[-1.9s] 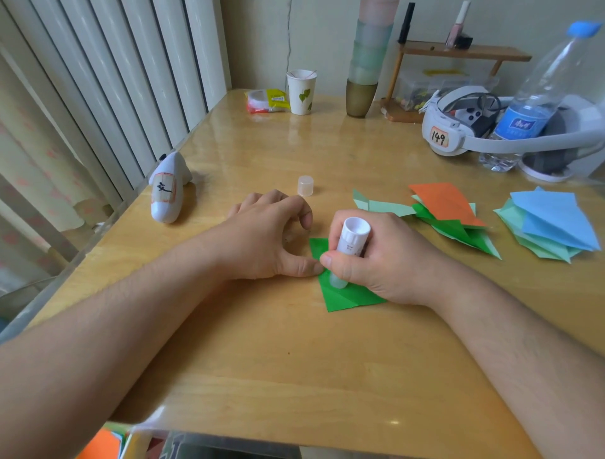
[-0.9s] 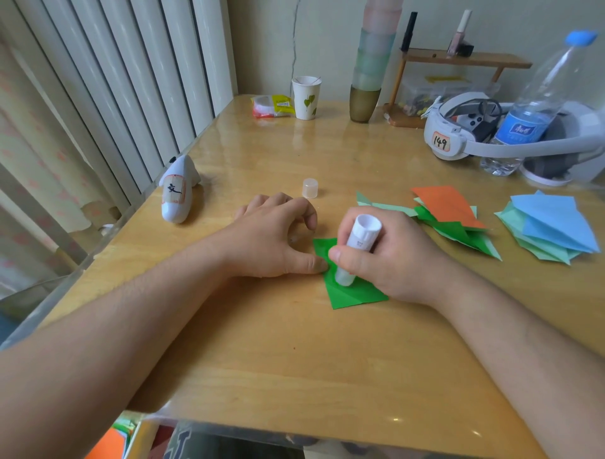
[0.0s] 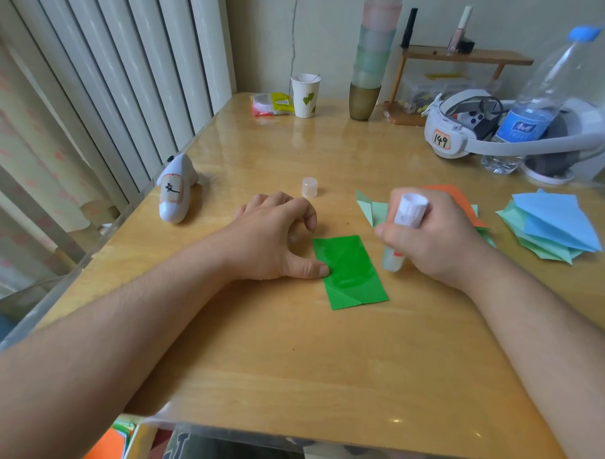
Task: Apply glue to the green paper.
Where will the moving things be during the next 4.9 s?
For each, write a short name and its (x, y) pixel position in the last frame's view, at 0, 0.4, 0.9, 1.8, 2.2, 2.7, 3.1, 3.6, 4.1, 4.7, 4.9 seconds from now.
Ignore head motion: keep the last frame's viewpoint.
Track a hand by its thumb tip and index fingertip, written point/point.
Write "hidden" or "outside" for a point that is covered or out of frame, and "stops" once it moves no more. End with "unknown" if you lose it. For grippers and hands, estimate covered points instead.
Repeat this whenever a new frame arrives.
white glue stick: (403, 230) (378, 234) (354, 251) (372, 254) (390, 248) (384, 233) (388, 248) (351, 252) (360, 245) (380, 237) (362, 253)
dark green paper: (350, 272) (350, 273) (348, 288) (347, 275) (349, 272) (350, 271) (350, 272) (349, 289) (349, 284) (349, 272) (343, 276)
right hand: (377, 228)/(400, 233) (344, 235)/(366, 237) (326, 257)/(355, 258) (348, 258)/(372, 260) (365, 249)/(390, 252) (356, 228)/(380, 237) (364, 245)/(386, 250) (328, 253)/(352, 256) (336, 242)/(358, 250) (357, 225)/(375, 240) (337, 252)/(360, 256)

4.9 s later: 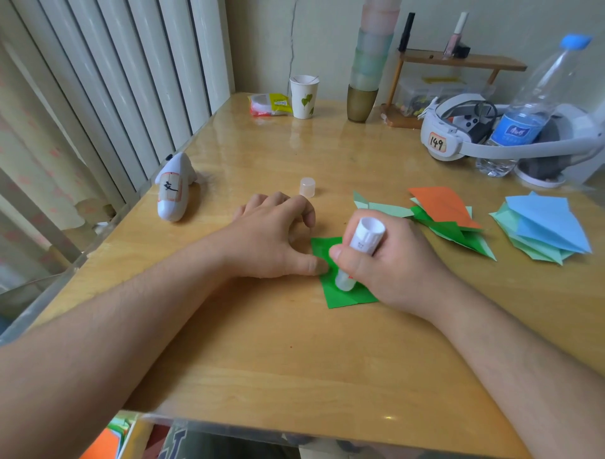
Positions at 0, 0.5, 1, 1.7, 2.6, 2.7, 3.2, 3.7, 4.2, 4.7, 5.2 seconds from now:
white glue stick: (359, 252) (377, 259) (386, 242) (387, 260) (363, 263) (371, 264) (388, 260) (396, 246) (356, 269) (394, 263) (378, 267)
dark green paper: (340, 275) (346, 271) (347, 271) (347, 271) (336, 277) (341, 274) (347, 271) (347, 271) (331, 261) (347, 271) (345, 272)
left hand: (328, 267)/(312, 229) (327, 276)/(312, 230) (328, 277)/(313, 230) (327, 276)/(313, 229) (327, 276)/(313, 229) (327, 277)/(313, 230) (328, 276)/(314, 230) (328, 277)/(316, 232) (330, 283)/(315, 232) stops
right hand: (335, 251)/(357, 256) (350, 264)/(376, 264) (362, 234)/(379, 243) (365, 266)/(383, 263) (339, 270)/(358, 266) (347, 271)/(366, 265) (363, 267)/(384, 261) (368, 241)/(385, 249) (328, 279)/(351, 275) (373, 269)/(386, 265) (355, 273)/(370, 269)

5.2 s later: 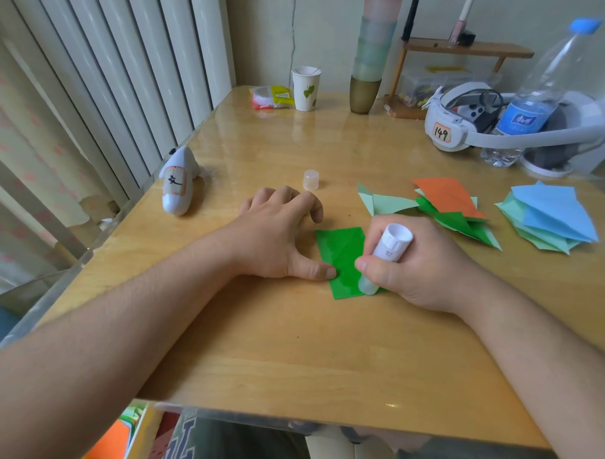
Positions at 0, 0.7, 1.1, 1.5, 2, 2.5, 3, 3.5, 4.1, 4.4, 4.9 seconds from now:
white glue stick: (384, 257) (403, 253) (389, 245) (397, 202) (344, 227) (348, 256) (346, 237) (362, 248) (351, 259) (356, 253) (371, 232)
dark green paper: (350, 263) (352, 263) (352, 262) (348, 261) (349, 271) (323, 240) (344, 277) (337, 268) (324, 239) (328, 241) (345, 261)
left hand: (334, 274)/(322, 222) (336, 275)/(322, 223) (335, 276)/(322, 223) (334, 275)/(321, 222) (326, 242)/(307, 212) (326, 244)/(309, 211) (330, 247)/(310, 212) (329, 254)/(311, 214) stops
right hand: (360, 264)/(375, 260) (379, 261)/(399, 256) (367, 246)/(381, 246) (369, 193)/(386, 203) (321, 229)/(338, 230) (322, 259)/(345, 256) (318, 242)/(343, 244) (333, 253)/(352, 250) (325, 262)/(346, 259) (331, 257)/(356, 255) (344, 232)/(363, 236)

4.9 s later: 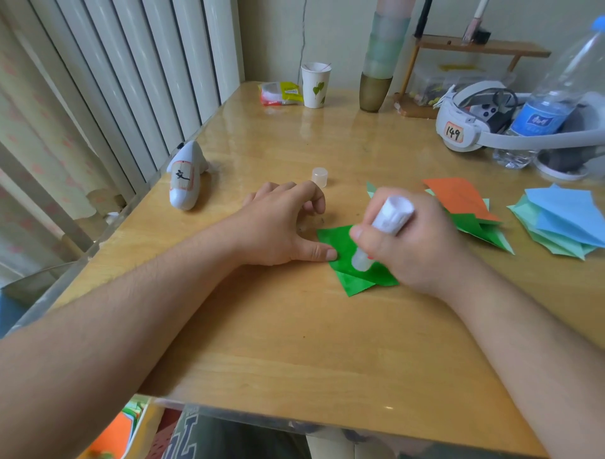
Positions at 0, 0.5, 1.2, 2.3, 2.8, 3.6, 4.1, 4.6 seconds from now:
white glue stick: (381, 232) (377, 244) (398, 214) (341, 201) (342, 223) (352, 205) (340, 210) (387, 158)
dark green paper: (353, 261) (351, 266) (357, 261) (353, 262) (355, 266) (358, 263) (357, 264) (372, 260)
left hand: (336, 254)/(319, 213) (336, 254)/(319, 211) (331, 243)/(316, 210) (336, 270)/(317, 198) (337, 271)/(319, 199) (335, 271)/(318, 200) (336, 271)/(317, 201) (329, 262)/(319, 200)
right hand: (353, 232)/(373, 236) (349, 245)/(369, 245) (373, 202)/(393, 215) (317, 199)/(340, 204) (317, 223)/(341, 225) (328, 199)/(351, 208) (318, 209)/(341, 214) (366, 143)/(381, 152)

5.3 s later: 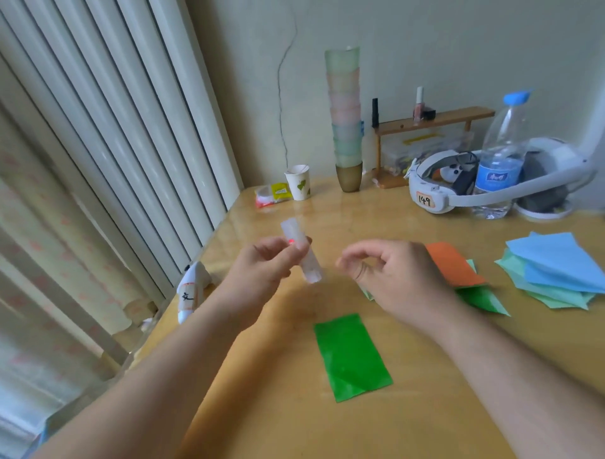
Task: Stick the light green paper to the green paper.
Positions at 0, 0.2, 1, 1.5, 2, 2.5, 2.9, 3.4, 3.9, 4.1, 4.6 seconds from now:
white glue stick: (302, 251) (273, 255) (273, 263) stops
light green paper: (367, 292) (367, 292) (370, 265) (342, 286) (335, 286) (344, 337) (348, 343) (349, 347) stops
left hand: (306, 240)/(311, 246) (283, 249)/(279, 257) (275, 242)/(259, 229) (338, 298)/(346, 276) (327, 305)/(334, 259) (336, 352)/(330, 328) (347, 358)/(341, 330) (352, 379)/(339, 332) (349, 382)/(336, 333) stops
right hand: (337, 259)/(342, 262) (365, 282)/(370, 250) (376, 232)/(375, 241) (350, 255)/(358, 260) (339, 280)/(340, 273) (354, 352)/(340, 321) (358, 357)/(345, 321) (359, 368)/(344, 327) (358, 377)/(343, 330) (358, 377)/(344, 331) (361, 381)/(341, 332)

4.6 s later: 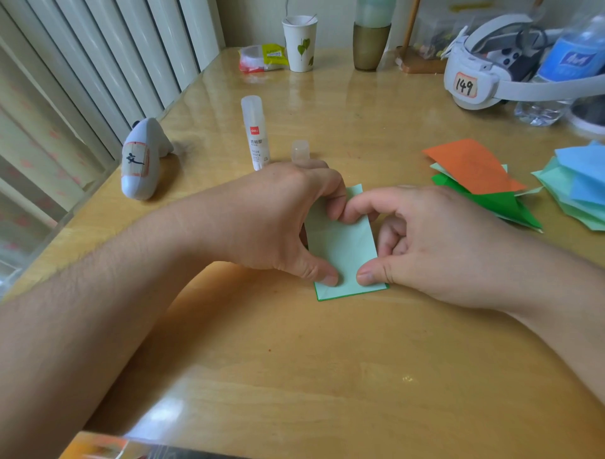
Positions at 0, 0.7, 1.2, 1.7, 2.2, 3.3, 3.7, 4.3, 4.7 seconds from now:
left hand: (339, 286)/(334, 218) (342, 297)/(339, 207) (337, 305)/(340, 211) (332, 295)/(332, 207) (335, 278)/(329, 202) (328, 260)/(324, 191) (324, 252)/(324, 188) (323, 240)/(339, 180) (328, 236)/(349, 174)
right hand: (353, 282)/(337, 224) (339, 298)/(337, 233) (349, 286)/(348, 241) (354, 279)/(354, 244) (345, 265)/(352, 243) (330, 255)/(343, 217) (336, 246)/(343, 216) (339, 235)/(349, 216) (326, 229)/(341, 216)

